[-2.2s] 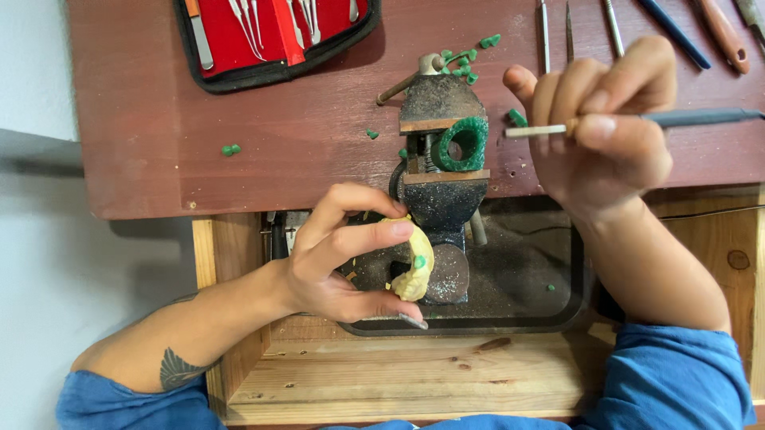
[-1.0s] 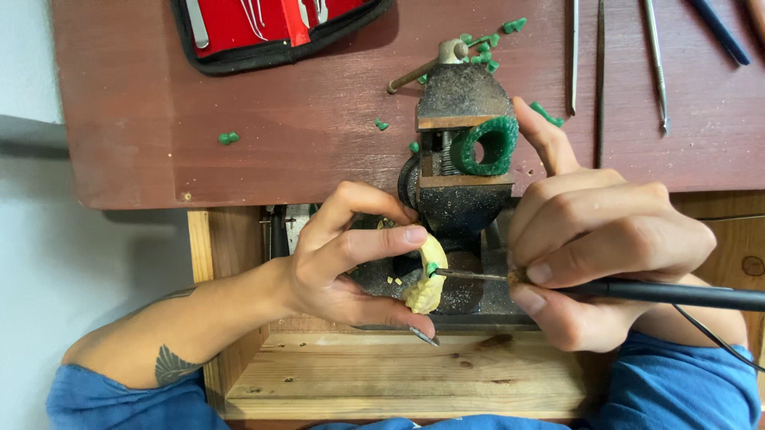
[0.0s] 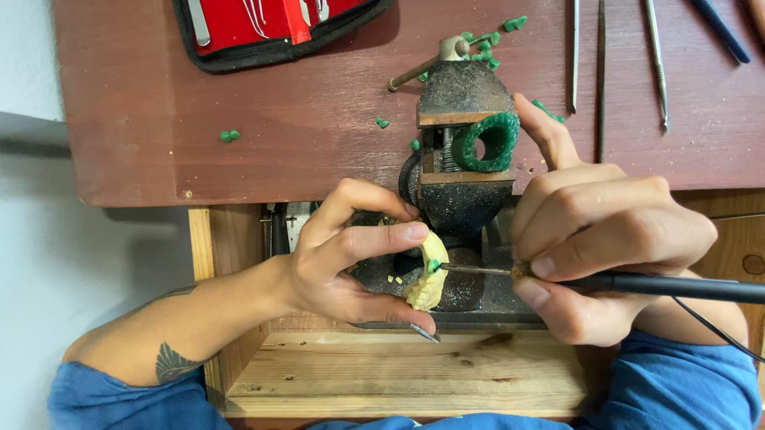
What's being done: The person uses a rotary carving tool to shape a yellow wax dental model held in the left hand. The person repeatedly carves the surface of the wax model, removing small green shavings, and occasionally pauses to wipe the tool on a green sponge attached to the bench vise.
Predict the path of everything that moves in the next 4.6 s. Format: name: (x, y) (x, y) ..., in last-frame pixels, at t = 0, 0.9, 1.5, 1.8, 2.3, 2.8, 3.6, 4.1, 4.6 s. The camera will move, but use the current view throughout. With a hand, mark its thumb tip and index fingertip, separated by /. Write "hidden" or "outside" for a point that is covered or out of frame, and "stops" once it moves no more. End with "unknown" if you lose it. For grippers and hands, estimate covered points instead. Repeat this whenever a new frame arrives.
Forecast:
yellow dental model: (433, 269) (433, 270) (433, 269) (433, 269) (433, 269) (432, 270) (431, 263) (389, 272) (371, 240)
corded pen-shaped wax carving tool: (610, 281) (612, 278) (613, 276) (614, 275) (614, 276) (616, 277) (626, 262) (710, 112) (680, 112)
left hand: (430, 331)/(418, 232) (430, 333)/(416, 231) (430, 333)/(416, 232) (431, 333)/(417, 230) (430, 330)/(418, 232) (429, 331)/(417, 233) (427, 324)/(418, 236) (337, 326)/(364, 253) (349, 244)/(385, 208)
right hand: (520, 279)/(546, 275) (524, 276)/(551, 268) (525, 272)/(554, 270) (524, 273)/(552, 270) (526, 275)/(553, 271) (526, 272)/(556, 265) (543, 265)/(572, 254) (650, 107)/(671, 95) (611, 112)/(636, 94)

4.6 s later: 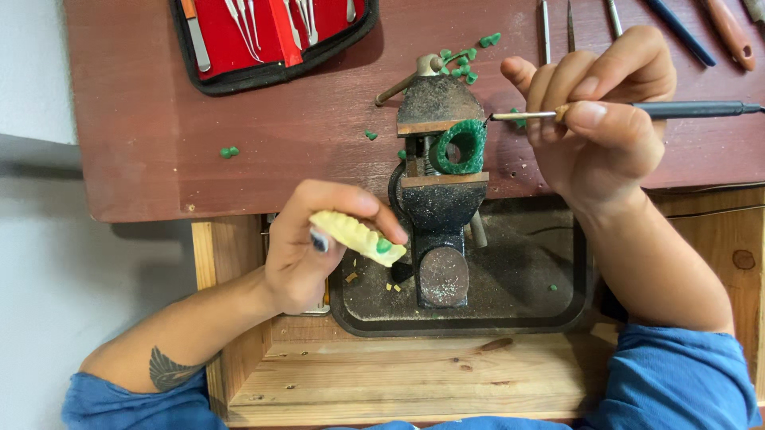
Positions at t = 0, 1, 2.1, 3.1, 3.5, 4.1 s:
yellow dental model: (357, 238) (378, 233) (385, 229) (401, 244) (404, 242) (406, 252)
corded pen-shaped wax carving tool: (633, 111) (629, 111) (632, 109) (632, 110) (632, 111) (610, 239)
left hand: (337, 242)/(370, 209) (367, 245)/(376, 193) (374, 245)/(369, 190) (383, 273)/(389, 191) (386, 264)/(388, 191) (391, 272)/(392, 204)
right hand: (573, 114)/(594, 97) (571, 111)/(594, 96) (572, 110)/(595, 97) (571, 108)/(595, 95) (571, 111)/(595, 98) (534, 249)/(562, 236)

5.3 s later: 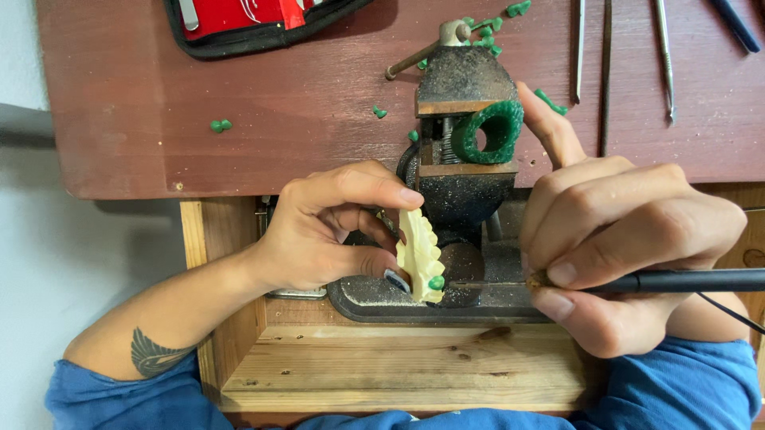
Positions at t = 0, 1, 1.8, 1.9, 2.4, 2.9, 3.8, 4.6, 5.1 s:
corded pen-shaped wax carving tool: (624, 282) (626, 278) (628, 273) (627, 274) (625, 273) (631, 270) stops
right hand: (542, 289)/(573, 281) (541, 288)/(574, 276) (545, 282)/(578, 270) (545, 284)/(577, 272) (542, 279)/(577, 269) (549, 278)/(583, 263) (549, 278)/(582, 262) (544, 277)/(576, 262) (548, 281)/(574, 266)

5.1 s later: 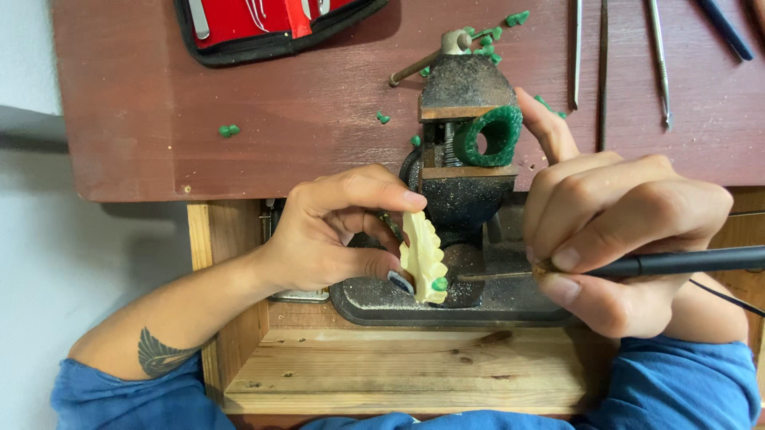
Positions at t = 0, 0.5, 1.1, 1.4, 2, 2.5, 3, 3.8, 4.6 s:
yellow dental model: (422, 257) (423, 256) (422, 257) (422, 257) (384, 244) (380, 222) (396, 215) (408, 209) (412, 216)
corded pen-shaped wax carving tool: (626, 266) (625, 267) (623, 267) (630, 262) (749, 119) (694, 102) (679, 106) stops
left hand: (396, 269)/(413, 203) (397, 267)/(413, 205) (397, 269)/(413, 203) (396, 271)/(413, 204) (378, 255)/(332, 220) (380, 250)/(332, 183) (388, 244)/(364, 178) (389, 241)/(372, 152) (397, 248)/(390, 161)
right hand: (547, 279)/(572, 265) (540, 278)/(573, 263) (546, 278)/(573, 265) (551, 273)/(576, 259) (659, 107)/(684, 96) (623, 96)/(649, 80) (611, 101)/(635, 83) stops

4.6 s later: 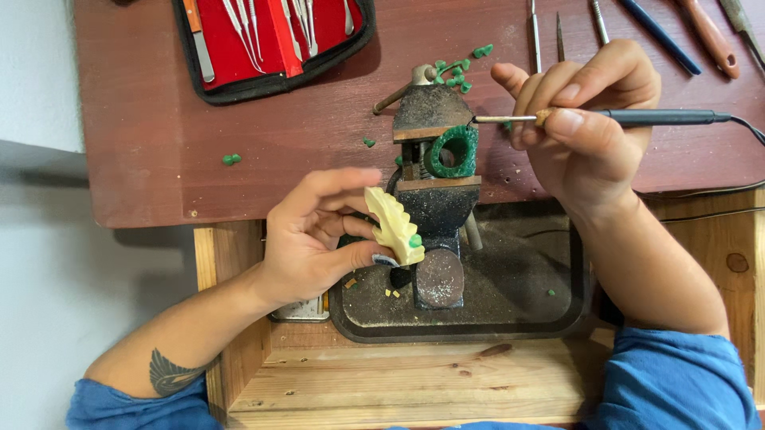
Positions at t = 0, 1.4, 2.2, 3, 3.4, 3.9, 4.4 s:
yellow dental model: (394, 226) (396, 226) (396, 226) (397, 226) (396, 227) (396, 233) (403, 247)
corded pen-shaped wax carving tool: (607, 118) (608, 118) (607, 118) (607, 119) (608, 119) (618, 116) (582, 252)
left hand: (383, 256)/(372, 178) (381, 253)/(372, 179) (381, 253)/(372, 179) (381, 252)/(374, 181) (382, 253)/(373, 182) (380, 261)/(377, 186) (386, 270)/(389, 199)
right hand: (550, 118)/(575, 104) (553, 119)/(577, 103) (552, 119)/(576, 103) (552, 119)/(576, 103) (551, 120)/(575, 104) (565, 117)/(585, 103) (513, 261)/(542, 245)

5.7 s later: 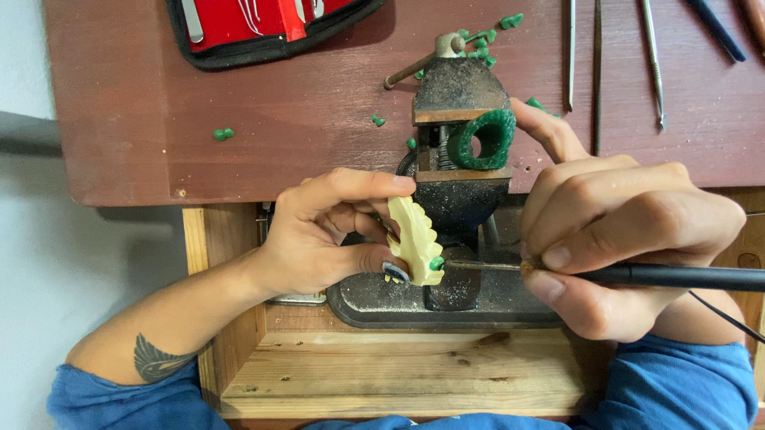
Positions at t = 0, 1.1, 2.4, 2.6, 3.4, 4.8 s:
corded pen-shaped wax carving tool: (617, 274) (621, 273) (612, 266) (614, 264) (615, 263) (618, 257)
right hand: (529, 269)/(565, 265) (534, 272)/(567, 263) (528, 266)/(563, 253) (528, 265)/(563, 251) (531, 265)/(566, 252) (539, 257)/(572, 251)

